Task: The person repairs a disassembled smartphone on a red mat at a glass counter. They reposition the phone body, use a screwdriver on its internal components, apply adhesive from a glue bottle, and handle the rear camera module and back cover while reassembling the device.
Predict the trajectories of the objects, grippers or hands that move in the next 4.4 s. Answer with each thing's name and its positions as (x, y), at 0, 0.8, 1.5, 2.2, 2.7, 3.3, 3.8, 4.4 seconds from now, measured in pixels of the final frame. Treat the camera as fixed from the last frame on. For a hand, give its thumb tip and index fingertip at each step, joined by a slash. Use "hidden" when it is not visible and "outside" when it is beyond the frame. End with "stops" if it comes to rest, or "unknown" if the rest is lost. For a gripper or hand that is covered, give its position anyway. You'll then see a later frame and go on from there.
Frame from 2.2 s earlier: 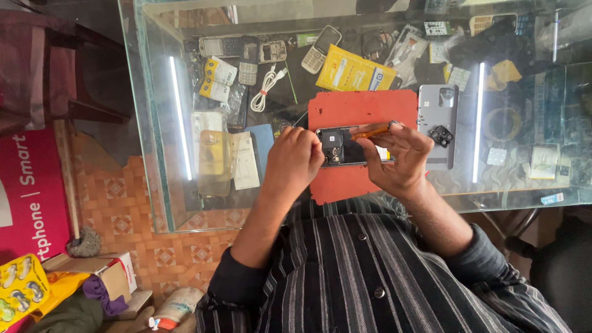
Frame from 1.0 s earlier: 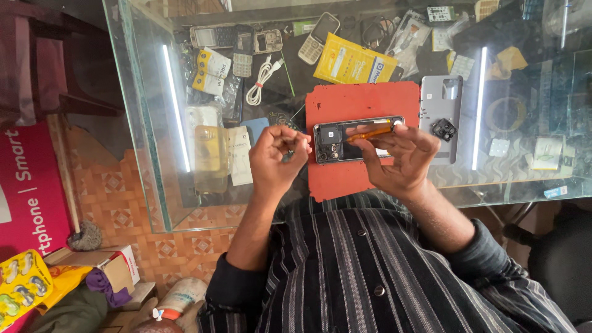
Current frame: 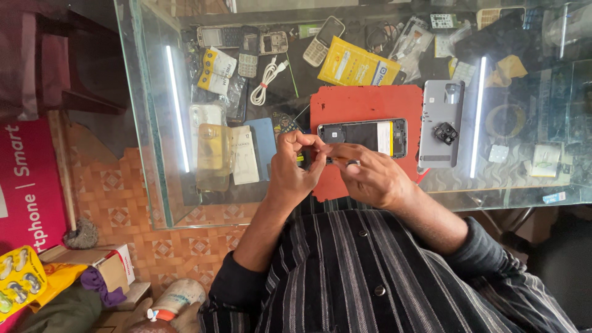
orange precision screwdriver: (344, 161) (335, 139) (334, 131) (324, 124) (319, 120) (318, 125) (318, 125) (451, 121)
left hand: (324, 152)/(303, 139) (323, 143)/(305, 128) (311, 142)/(306, 124) (331, 164)/(308, 120) (329, 162)/(304, 117) (327, 163)/(303, 119) (327, 164)/(300, 118) (342, 163)/(320, 117)
right hand: (340, 160)/(350, 160) (336, 144)/(342, 134) (333, 135)/(342, 124) (319, 131)/(331, 117) (319, 132)/(327, 118) (317, 132)/(327, 119) (318, 138)/(330, 124) (450, 120)/(451, 111)

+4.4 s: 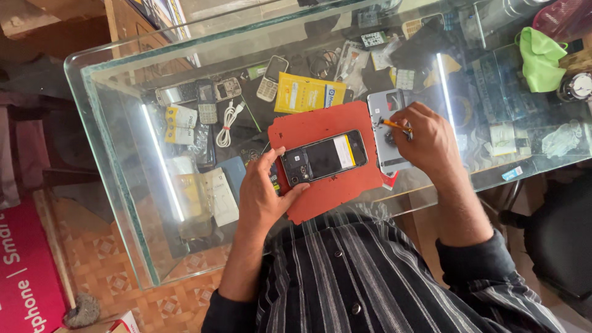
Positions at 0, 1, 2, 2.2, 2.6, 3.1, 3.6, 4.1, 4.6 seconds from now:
orange precision screwdriver: (396, 126) (329, 192) (331, 199) (328, 198) (321, 198) (318, 198) (308, 179) stops
left hand: (308, 185)/(276, 149) (317, 205)/(311, 196) (305, 203)/(297, 199) (303, 202)/(295, 200) (301, 197)/(294, 195) (300, 196)/(294, 193) (291, 196)/(298, 183) (289, 200)/(297, 185) (286, 183)/(280, 168)
right hand: (395, 126)/(393, 118) (331, 198)/(331, 190) (327, 205)/(350, 194) (324, 204)/(353, 199) (319, 200)/(332, 196) (316, 201)/(326, 200) (311, 184)/(309, 177) (310, 184)/(312, 178) (305, 187)/(314, 171)

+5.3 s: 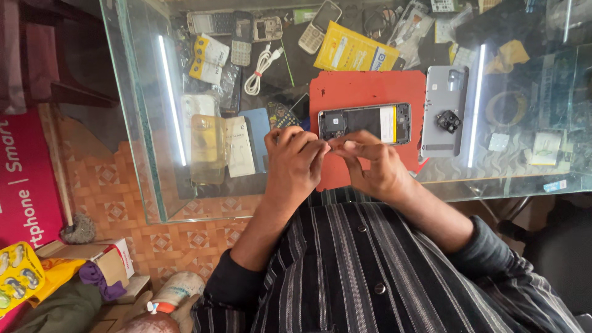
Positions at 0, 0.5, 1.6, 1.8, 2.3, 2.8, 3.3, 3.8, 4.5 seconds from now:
orange precision screwdriver: (340, 147) (340, 147) (454, 104) (453, 116) (432, 115) (363, 170) (393, 159) (371, 173) (338, 125)
left hand: (324, 149)/(324, 147) (294, 156)/(293, 153) (331, 152)/(309, 111) (331, 151)/(309, 111) (331, 152)/(311, 110) (348, 178)/(345, 169) (331, 171)/(330, 164) (335, 172)/(331, 166) (308, 148)/(323, 130)
right hand: (334, 153)/(351, 143) (337, 154)/(350, 144) (446, 118)/(467, 91) (445, 117)/(451, 114) (437, 117)/(445, 115) (353, 176)/(360, 172) (379, 157)/(387, 150) (364, 180)/(400, 181) (340, 130)/(349, 124)

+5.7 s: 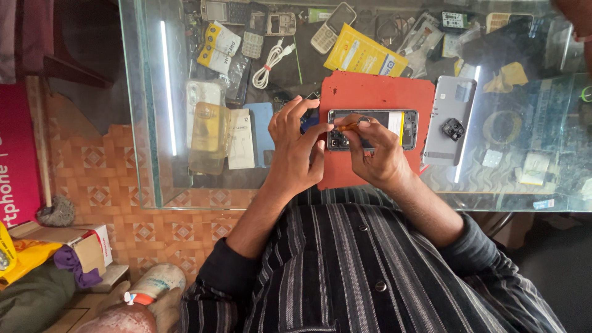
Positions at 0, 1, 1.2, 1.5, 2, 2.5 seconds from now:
left hand: (320, 144)/(329, 129) (317, 144)/(326, 128) (316, 144)/(326, 128) (317, 144)/(326, 128) (326, 145)/(325, 118) (342, 152)/(327, 105)
right hand: (349, 131)/(360, 123) (349, 134)/(366, 122) (348, 132)/(364, 122) (349, 132)/(365, 122) (337, 137)/(355, 123) (341, 137)/(351, 130)

